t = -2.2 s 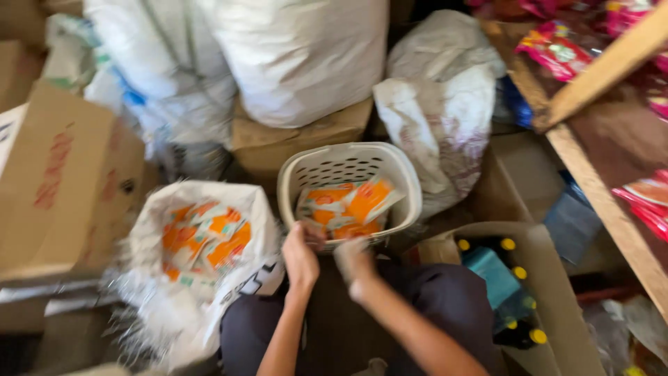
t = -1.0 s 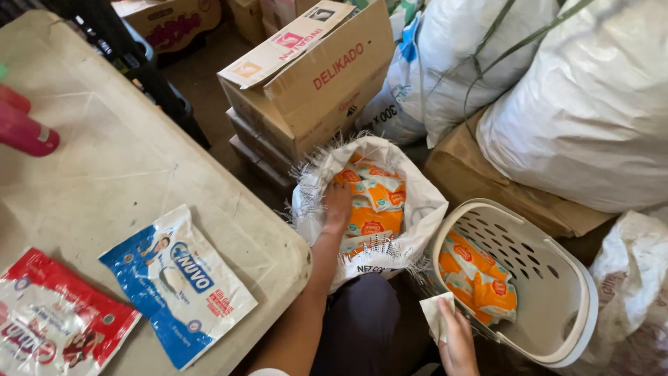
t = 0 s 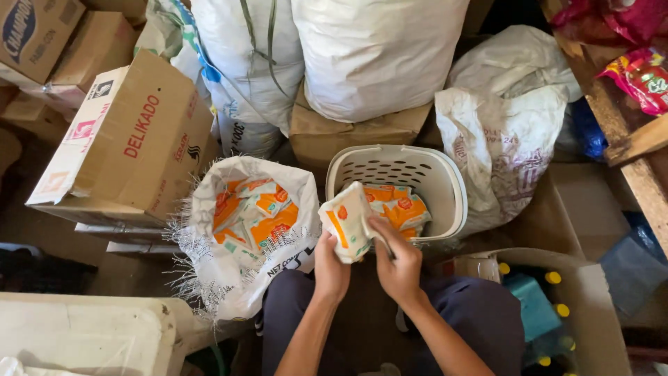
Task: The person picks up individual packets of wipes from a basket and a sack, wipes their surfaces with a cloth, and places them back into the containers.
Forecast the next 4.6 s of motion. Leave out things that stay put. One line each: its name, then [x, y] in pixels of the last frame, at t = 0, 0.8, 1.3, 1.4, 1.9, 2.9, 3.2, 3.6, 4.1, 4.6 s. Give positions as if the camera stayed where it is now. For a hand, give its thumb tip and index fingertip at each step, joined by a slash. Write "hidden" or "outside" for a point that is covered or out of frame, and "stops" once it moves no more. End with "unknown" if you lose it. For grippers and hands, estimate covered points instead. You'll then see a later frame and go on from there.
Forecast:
orange and white wipes packet: [348, 220] [344, 242] [358, 229] [354, 233] [354, 227] [344, 244] [355, 235] [346, 232] [340, 240] [338, 245]
small white cloth: [376, 229] [373, 212] [351, 205] [346, 203] [354, 208] [369, 217] [329, 220] [335, 214] [341, 207] [347, 200]
left hand: [334, 237]/[342, 217] [322, 234]/[350, 221] [319, 228]/[354, 215] [320, 231]/[354, 216] [320, 236]/[348, 220] [323, 234]/[351, 225] [327, 228]/[350, 227] [320, 231]/[330, 233] [322, 234]/[339, 227] [326, 228]/[339, 231]
right hand: [377, 236]/[370, 221] [334, 263]/[346, 210] [328, 291]/[333, 229] [333, 260]/[345, 204] [330, 287]/[330, 223] [352, 273]/[358, 225] [323, 285]/[330, 221] [337, 295]/[342, 240] [351, 246]/[365, 205] [333, 257]/[340, 203]

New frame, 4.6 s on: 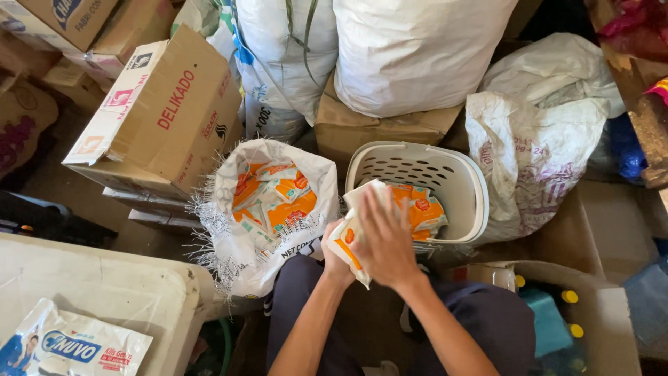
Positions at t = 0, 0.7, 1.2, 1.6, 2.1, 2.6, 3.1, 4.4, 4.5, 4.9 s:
orange and white wipes packet: [353, 238] [362, 232] [361, 233] [357, 240] [359, 246] [367, 244] [371, 251] [367, 254] [378, 245] [357, 225]
small white cloth: [368, 193] hidden hidden [387, 193] [385, 196] [383, 209] [396, 202] [380, 202] [363, 213] [348, 266]
left hand: [342, 220]/[355, 225] [338, 222]/[356, 222] [337, 221]/[357, 220] [341, 223]/[357, 225] [354, 219]/[367, 222] [365, 229]/[369, 223] [369, 220]/[378, 218] [354, 220]/[389, 222] [349, 216]/[389, 220] [311, 212]/[355, 206]
right hand: [350, 248]/[360, 196] [368, 258]/[384, 248] [385, 261]/[385, 236] [363, 255]/[367, 201] [365, 259]/[369, 202] [376, 240]/[367, 223] [387, 224]/[384, 200] [373, 243]/[376, 205] [366, 257]/[363, 214] [347, 287]/[344, 262]

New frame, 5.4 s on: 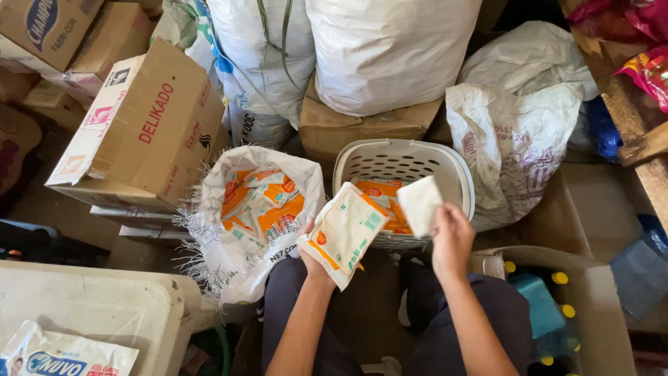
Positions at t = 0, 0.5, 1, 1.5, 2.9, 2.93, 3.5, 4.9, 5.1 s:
orange and white wipes packet: [343, 234] [370, 240] [371, 217] [366, 219] [372, 241] [372, 241] [370, 236] [376, 246] [370, 228]
small white cloth: [421, 205] [390, 219] [354, 236] [386, 217] [368, 219] [370, 218] [362, 221] [381, 210] [345, 236]
left hand: [311, 216]/[340, 209] [336, 217]/[354, 219] [336, 214]/[364, 209] [332, 210]/[361, 204] [359, 218]/[375, 230] [360, 219]/[376, 229] [353, 220]/[370, 227] [361, 225]/[376, 227] [341, 218]/[365, 214]
right hand: [439, 211]/[432, 208] [400, 218]/[396, 215] [353, 254]/[352, 232] [353, 247]/[354, 218] [361, 227]/[367, 225] [365, 223]/[371, 222] [360, 232]/[362, 230] [384, 226]/[380, 220] [359, 252]/[347, 240]

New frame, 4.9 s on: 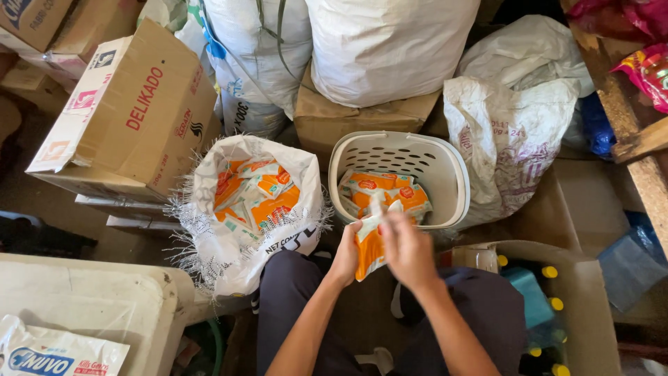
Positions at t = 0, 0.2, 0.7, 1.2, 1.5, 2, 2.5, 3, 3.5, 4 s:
orange and white wipes packet: [374, 242] [368, 224] [372, 240] [367, 236] [358, 222] [350, 219] [354, 229] [364, 229] [370, 231] [379, 227]
small white cloth: [380, 207] [343, 234] [388, 199] [378, 194] [413, 193] [392, 196] [356, 205] [423, 202] hidden hidden
left hand: [358, 221]/[374, 224] [338, 214]/[363, 210] [359, 215]/[374, 203] [348, 203]/[369, 211] [318, 205]/[348, 203] [328, 216]/[339, 211] [335, 211]/[356, 211] [323, 214]/[346, 210] [334, 216]/[349, 213] [351, 206]/[348, 220]
right hand: [382, 224]/[379, 218] [357, 250]/[345, 238] [397, 218]/[388, 208] [392, 214]/[381, 201] [417, 214]/[408, 206] [400, 213]/[391, 205] [355, 232]/[351, 210] [427, 203]/[426, 193] [408, 223]/[402, 216] [405, 246]/[403, 212]

